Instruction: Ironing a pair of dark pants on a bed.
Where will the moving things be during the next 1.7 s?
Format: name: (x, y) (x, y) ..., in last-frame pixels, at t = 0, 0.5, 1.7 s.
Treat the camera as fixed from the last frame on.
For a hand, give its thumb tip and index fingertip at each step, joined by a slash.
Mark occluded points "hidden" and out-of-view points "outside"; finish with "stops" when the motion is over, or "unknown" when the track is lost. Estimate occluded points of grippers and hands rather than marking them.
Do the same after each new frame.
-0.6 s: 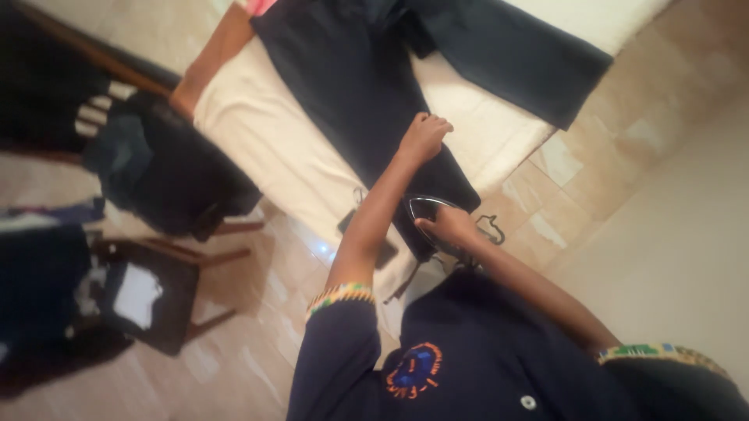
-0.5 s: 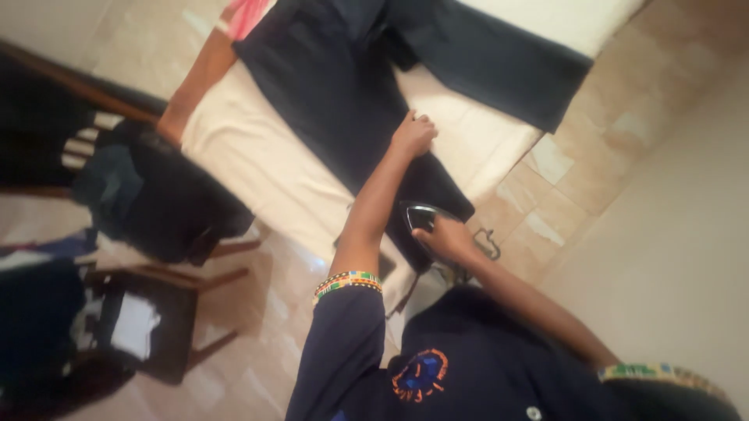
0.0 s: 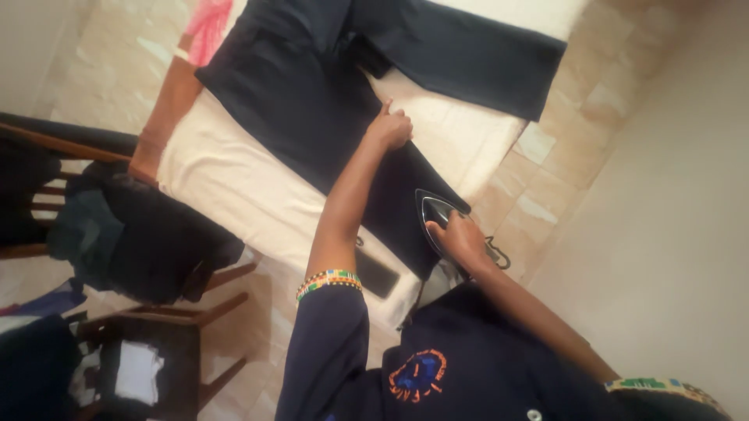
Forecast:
black and silver clothes iron: (446, 226) (449, 199) (468, 153)
left hand: (409, 134)/(403, 133) (402, 138)/(400, 134) (390, 255)/(372, 259)
right hand: (428, 220)/(453, 218) (425, 191)/(449, 194) (450, 159)/(464, 145)

